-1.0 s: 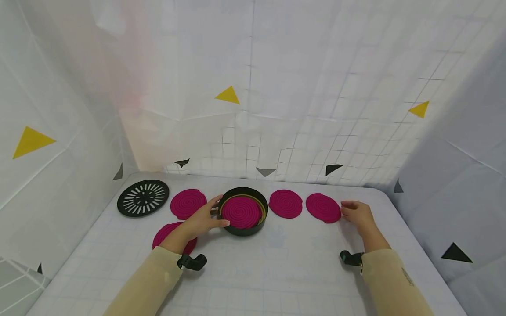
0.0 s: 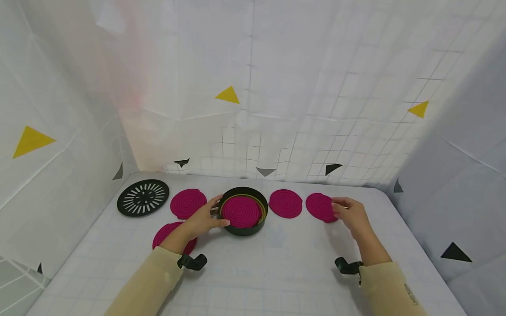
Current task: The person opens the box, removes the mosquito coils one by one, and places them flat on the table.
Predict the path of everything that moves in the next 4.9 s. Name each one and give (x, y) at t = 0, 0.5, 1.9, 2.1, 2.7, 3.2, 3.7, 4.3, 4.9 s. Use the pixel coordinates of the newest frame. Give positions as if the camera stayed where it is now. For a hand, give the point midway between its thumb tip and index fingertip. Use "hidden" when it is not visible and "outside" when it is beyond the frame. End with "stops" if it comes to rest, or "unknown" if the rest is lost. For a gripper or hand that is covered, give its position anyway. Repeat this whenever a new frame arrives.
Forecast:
right hand: (338, 201) (326, 200) (276, 202) (269, 203) (258, 202) (254, 199) (252, 199) stops

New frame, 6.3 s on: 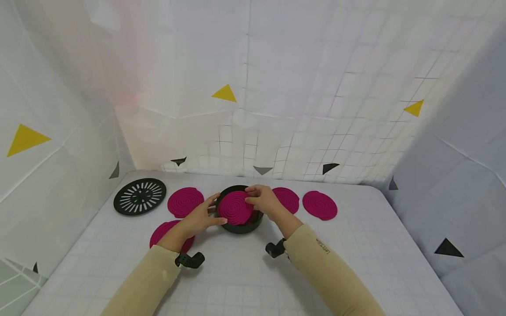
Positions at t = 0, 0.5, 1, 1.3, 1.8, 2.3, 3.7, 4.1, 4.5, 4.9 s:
magenta mosquito coil: (236, 208) (235, 207) (235, 207) (238, 205) (246, 200) (260, 193) (318, 196) (335, 197) (349, 198) (358, 199)
right hand: (250, 196) (249, 196) (249, 196) (251, 194) (261, 190) (277, 184) (338, 191) (356, 193) (370, 195) (379, 198)

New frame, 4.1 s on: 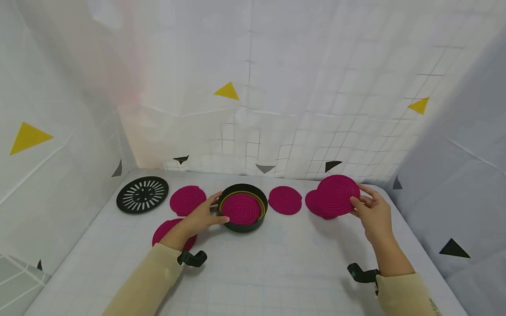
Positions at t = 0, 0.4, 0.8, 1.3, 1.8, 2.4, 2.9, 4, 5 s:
magenta mosquito coil: (338, 195) (353, 196) (362, 198) (362, 199) (361, 204) (359, 206) stops
right hand: (360, 192) (374, 193) (383, 196) (383, 200) (382, 204) (380, 209) (380, 211) (383, 214) (378, 211)

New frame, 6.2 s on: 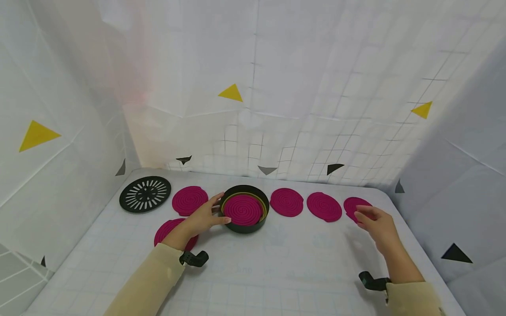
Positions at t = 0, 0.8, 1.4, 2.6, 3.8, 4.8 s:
right hand: (362, 209) (332, 207) (314, 205) (277, 203) (256, 198) (249, 200)

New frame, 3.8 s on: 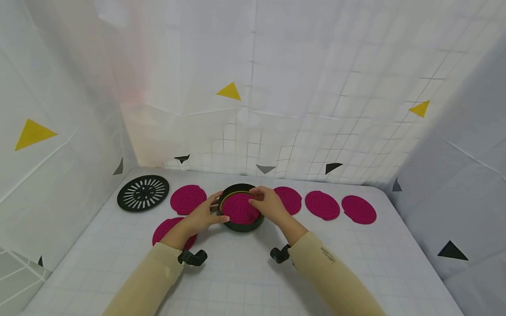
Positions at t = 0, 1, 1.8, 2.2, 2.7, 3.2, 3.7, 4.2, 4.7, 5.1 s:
magenta mosquito coil: (241, 209) (240, 208) (242, 207) (242, 207) (242, 206) (241, 206) (241, 205) (246, 202) (255, 200) (266, 202)
right hand: (254, 197) (247, 199) (251, 195) (253, 194) (255, 194) (254, 195) (254, 194) (259, 190) (271, 187) (282, 190)

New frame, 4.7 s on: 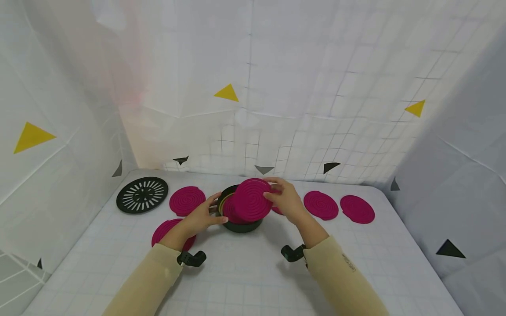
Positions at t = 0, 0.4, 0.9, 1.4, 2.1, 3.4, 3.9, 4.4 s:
magenta mosquito coil: (254, 200) (264, 202) (275, 209) (282, 218) (289, 227) (288, 237) stops
right hand: (269, 187) (280, 190) (290, 197) (298, 205) (304, 214) (304, 227) stops

